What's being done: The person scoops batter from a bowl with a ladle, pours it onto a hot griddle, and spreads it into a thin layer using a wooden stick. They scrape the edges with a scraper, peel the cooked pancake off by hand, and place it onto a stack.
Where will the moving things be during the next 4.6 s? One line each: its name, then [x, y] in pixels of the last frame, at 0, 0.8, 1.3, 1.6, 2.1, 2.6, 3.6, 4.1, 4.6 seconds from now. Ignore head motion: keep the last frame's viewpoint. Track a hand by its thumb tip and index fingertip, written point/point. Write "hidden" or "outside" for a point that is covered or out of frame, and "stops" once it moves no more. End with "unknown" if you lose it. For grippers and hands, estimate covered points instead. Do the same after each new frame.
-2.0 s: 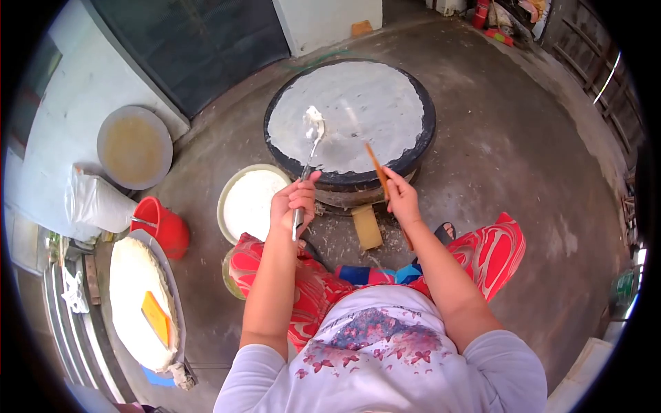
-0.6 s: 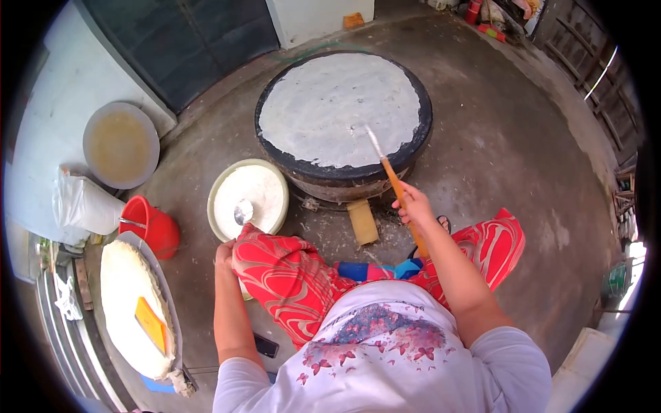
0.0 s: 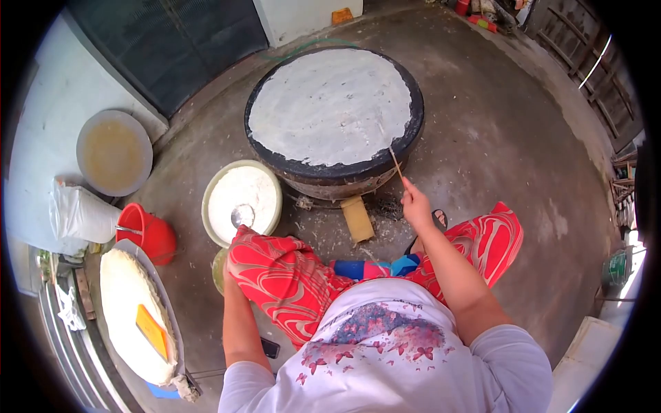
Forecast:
long wooden spreading stick: [397, 165] [372, 144] [337, 122] [321, 122] [368, 112] [360, 86] [308, 94] [258, 108] [242, 105]
left hand: [236, 243]/[242, 238] [195, 199]/[199, 194] [267, 162]/[274, 161] [267, 157]/[275, 155] [271, 157]/[279, 156] [270, 153]/[278, 152] [274, 152]/[284, 150] [272, 151]/[282, 149] [273, 146]/[281, 144]
right hand: [402, 194]/[401, 180] [395, 174]/[390, 166] [379, 150]/[377, 142] [377, 156]/[374, 147] [409, 143]/[406, 136] [394, 116]/[393, 111] [381, 141]/[379, 125] [325, 126]/[323, 119] [307, 123]/[306, 118]

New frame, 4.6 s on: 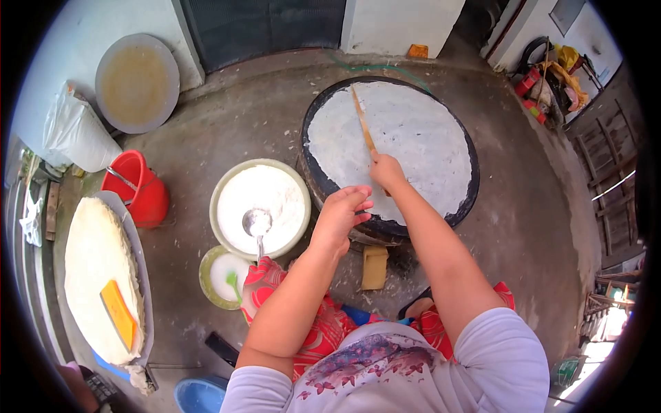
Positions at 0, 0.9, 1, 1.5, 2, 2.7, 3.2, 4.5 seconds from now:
long wooden spreading stick: [368, 136] [416, 162] [411, 160] [407, 168] [313, 211] [294, 217] stops
orange scraper with metal blade: [118, 314] [118, 314] [118, 314] [118, 314] [118, 314] [118, 314] [116, 312] [493, 202]
left hand: [364, 191]/[369, 190] [367, 197]/[373, 196] [367, 197]/[373, 196] [362, 197]/[368, 196] [359, 197]/[365, 195] [220, 204]/[207, 187] [134, 305]/[119, 314] [293, 282]/[287, 255]
right hand: [377, 162]/[376, 155] [423, 194]/[421, 183] [418, 191]/[417, 179] [420, 201]/[418, 193] [338, 241]/[331, 232] [355, 287]/[352, 271] [370, 295]/[367, 287] [494, 201]/[503, 194]

